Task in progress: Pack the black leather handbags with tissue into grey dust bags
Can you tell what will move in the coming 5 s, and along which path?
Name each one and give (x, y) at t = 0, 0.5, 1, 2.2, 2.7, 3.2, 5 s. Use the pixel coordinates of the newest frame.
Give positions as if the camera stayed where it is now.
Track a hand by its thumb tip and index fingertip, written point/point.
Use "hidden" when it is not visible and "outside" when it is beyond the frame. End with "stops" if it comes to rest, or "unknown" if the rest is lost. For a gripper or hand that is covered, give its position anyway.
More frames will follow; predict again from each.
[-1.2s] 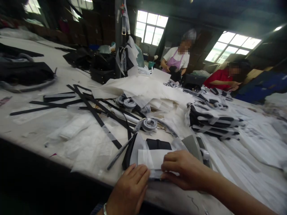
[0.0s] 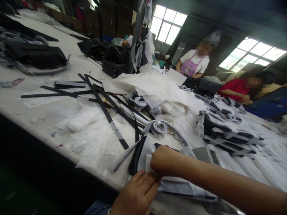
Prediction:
black handbag wrapped in tissue: (168, 176) (168, 176) (168, 176) (168, 176) (169, 168) (170, 174) hidden
strip of clear tape: (155, 173) (156, 170) (157, 170) (158, 171) (160, 178) (160, 178) hidden
left hand: (147, 196)/(161, 186) (151, 189)/(158, 184) (139, 197)/(159, 183) (146, 201)/(165, 190) (149, 141)/(145, 140) (162, 147)/(152, 141) (107, 96)/(105, 94)
right hand: (156, 178)/(158, 170) (155, 172)/(158, 156) (158, 159)/(163, 160) (167, 159)/(164, 159) (189, 192)/(200, 180) (190, 188)/(202, 183) unknown

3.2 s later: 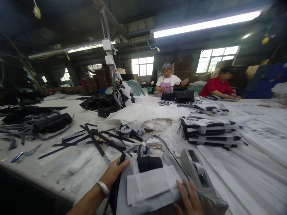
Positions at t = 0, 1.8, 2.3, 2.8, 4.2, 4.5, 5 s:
black handbag wrapped in tissue: (150, 184) hidden hidden (113, 175) (140, 168) (140, 180) (150, 189)
paper hang tag with string: hidden (100, 143) (89, 129) (91, 132) (146, 177) (153, 192) (154, 205)
left hand: (130, 159)/(131, 158) (100, 135)/(98, 134) (92, 122)/(92, 121) (91, 112)/(93, 112) (128, 143)/(130, 146) (132, 152)/(135, 154) (148, 179)/(151, 165)

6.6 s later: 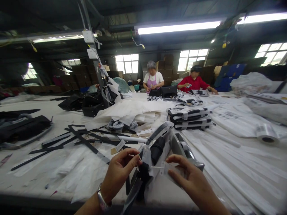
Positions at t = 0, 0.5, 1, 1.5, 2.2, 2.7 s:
paper hang tag with string: (167, 170) (149, 154) (146, 160) (150, 164) (150, 164) (151, 170)
left hand: (139, 156)/(139, 154) (144, 152)/(145, 142) (138, 157)/(139, 145) (139, 157)/(142, 146) (145, 172)/(146, 145) (147, 171)/(155, 152)
right hand: (169, 169)/(169, 161) (143, 156)/(139, 152) (145, 156)/(144, 158) (152, 164)/(149, 153) (151, 167)/(151, 152) (148, 170)/(143, 146)

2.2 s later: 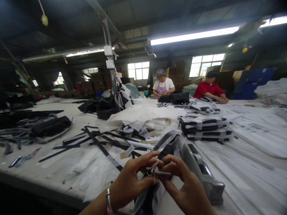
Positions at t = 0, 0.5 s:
paper hang tag with string: (161, 174) (163, 180)
left hand: (157, 182)/(158, 153) (158, 181)/(167, 162)
right hand: (162, 178)/(163, 162) (159, 180)/(154, 154)

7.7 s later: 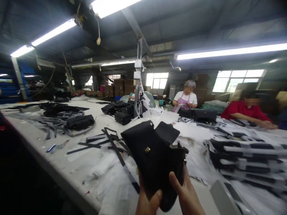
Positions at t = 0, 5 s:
black leather handbag: (155, 161) outside

